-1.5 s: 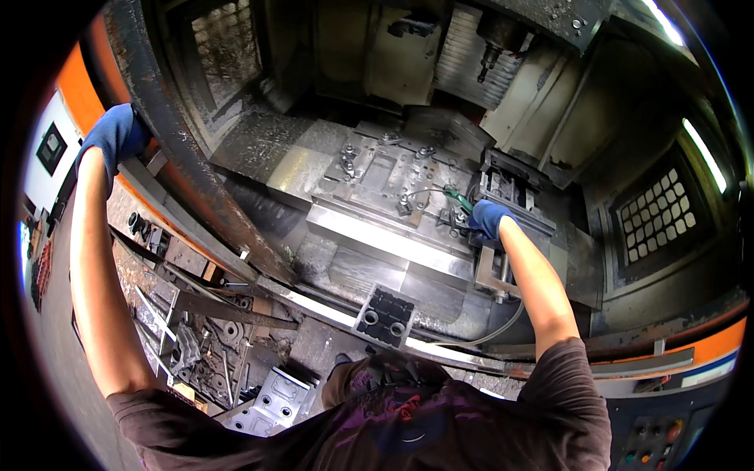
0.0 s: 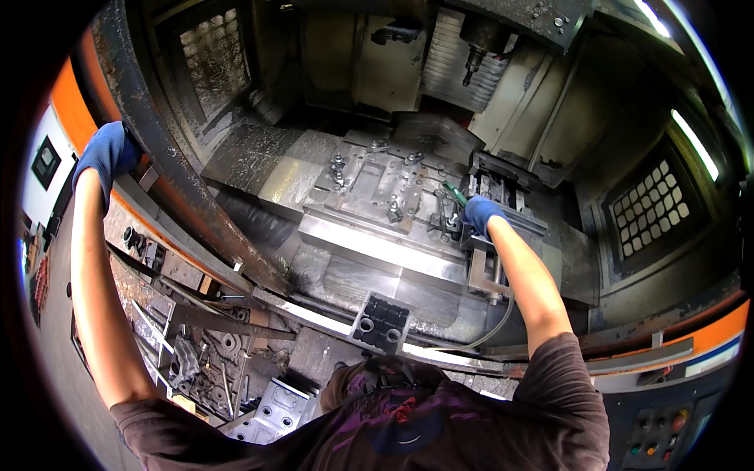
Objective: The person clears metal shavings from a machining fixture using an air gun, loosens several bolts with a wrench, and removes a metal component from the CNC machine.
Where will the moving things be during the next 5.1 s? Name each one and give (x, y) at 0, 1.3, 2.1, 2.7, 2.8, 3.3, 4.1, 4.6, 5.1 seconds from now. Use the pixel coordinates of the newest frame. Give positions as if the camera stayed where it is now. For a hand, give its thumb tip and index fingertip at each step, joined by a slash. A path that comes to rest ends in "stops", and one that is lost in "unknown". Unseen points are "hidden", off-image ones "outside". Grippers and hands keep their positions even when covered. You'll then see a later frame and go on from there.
green air gun with hose: (458, 197) (447, 191) (451, 184) (427, 192) (423, 191) (411, 190) (400, 191) stops
left hand: (132, 153)/(135, 143) (131, 157)/(132, 147) (129, 155)/(131, 145) (130, 155)/(129, 148) (132, 155)/(130, 150) (124, 155)/(122, 152) stops
right hand: (463, 216)/(469, 215) (450, 209)/(455, 208) (447, 205)/(448, 201) (422, 211)/(423, 213) (418, 211)/(420, 212) (410, 209)/(409, 206) (398, 211)/(397, 207) (396, 214)/(395, 215) (395, 217)/(393, 211)

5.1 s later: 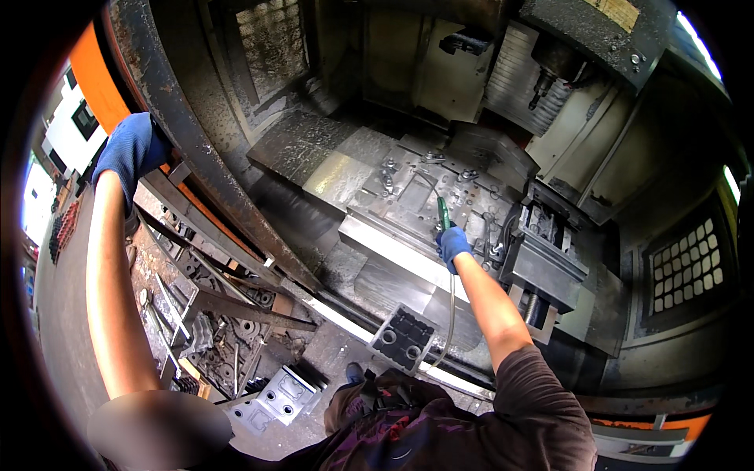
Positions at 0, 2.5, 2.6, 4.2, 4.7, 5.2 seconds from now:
green air gun with hose: (443, 213) (434, 433) (435, 430) (416, 440) (402, 433) (418, 426)
left hand: (159, 139)/(155, 136) (174, 109)/(159, 108) (174, 109)/(161, 107) (185, 97)/(178, 89) unknown
right hand: (439, 236)/(438, 229) (430, 447)/(434, 439) (430, 445)/(434, 438) (410, 448)/(413, 447) (404, 448)/(407, 442) (419, 440)/(421, 435)

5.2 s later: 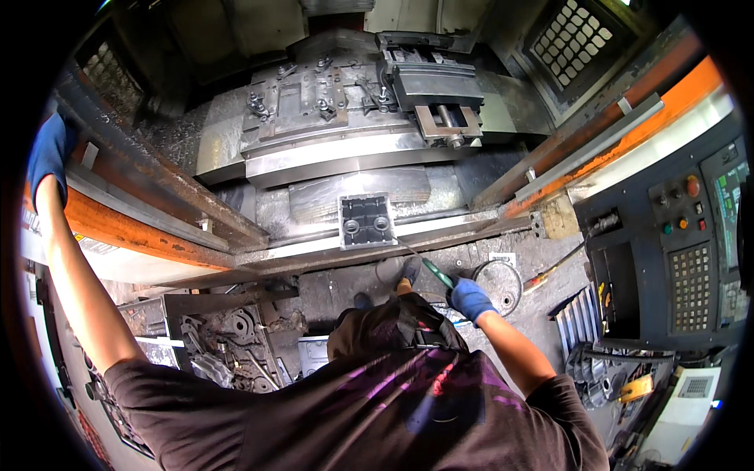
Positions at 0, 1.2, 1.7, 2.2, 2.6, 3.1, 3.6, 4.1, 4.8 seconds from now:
green air gun with hose: (439, 276) (396, 250) (425, 227) (416, 217) (405, 223) (393, 225) (390, 212) (379, 190) (384, 182)
left hand: (69, 132)/(60, 141) (69, 133)/(64, 132) (73, 135)/(68, 130) (69, 136)/(64, 136) (70, 137)/(65, 136) (65, 140)/(61, 141) (66, 148)/(62, 151) (60, 161)/(53, 166) (59, 163)/(53, 171)
right hand: (451, 287)/(449, 282) (407, 263)/(407, 260) (431, 246)/(434, 245) (421, 240)/(425, 244) (410, 239)/(414, 243) (398, 243)/(401, 244) (400, 230)/(406, 232) (395, 195)/(396, 197) (399, 188)/(401, 188)

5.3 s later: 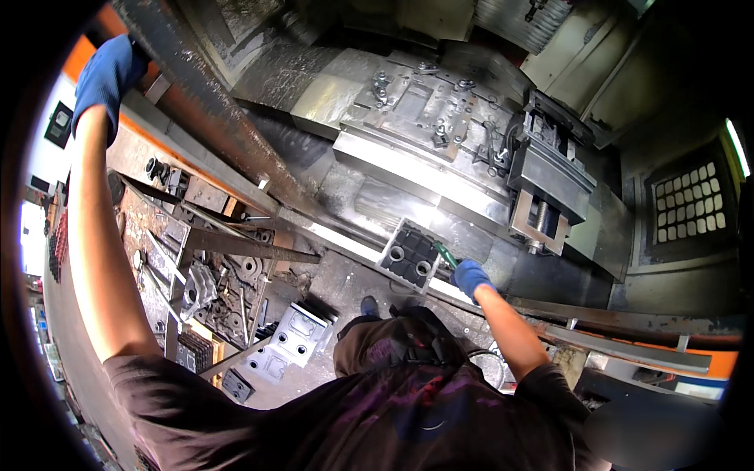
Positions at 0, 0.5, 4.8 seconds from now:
green air gun with hose: (447, 256) (436, 253) (474, 311)
right hand: (453, 274)/(456, 273) (439, 273)/(445, 273) (477, 333)/(482, 331)

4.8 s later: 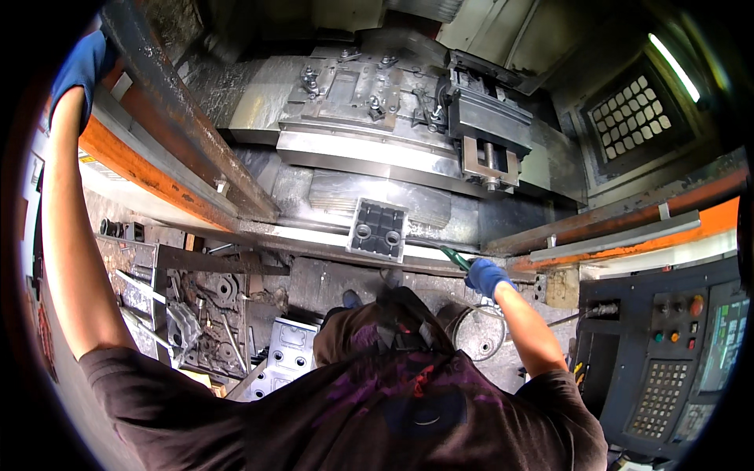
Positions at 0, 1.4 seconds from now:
green air gun with hose: (456, 259) (704, 218)
right hand: (466, 278)/(470, 276) (686, 205)/(703, 216)

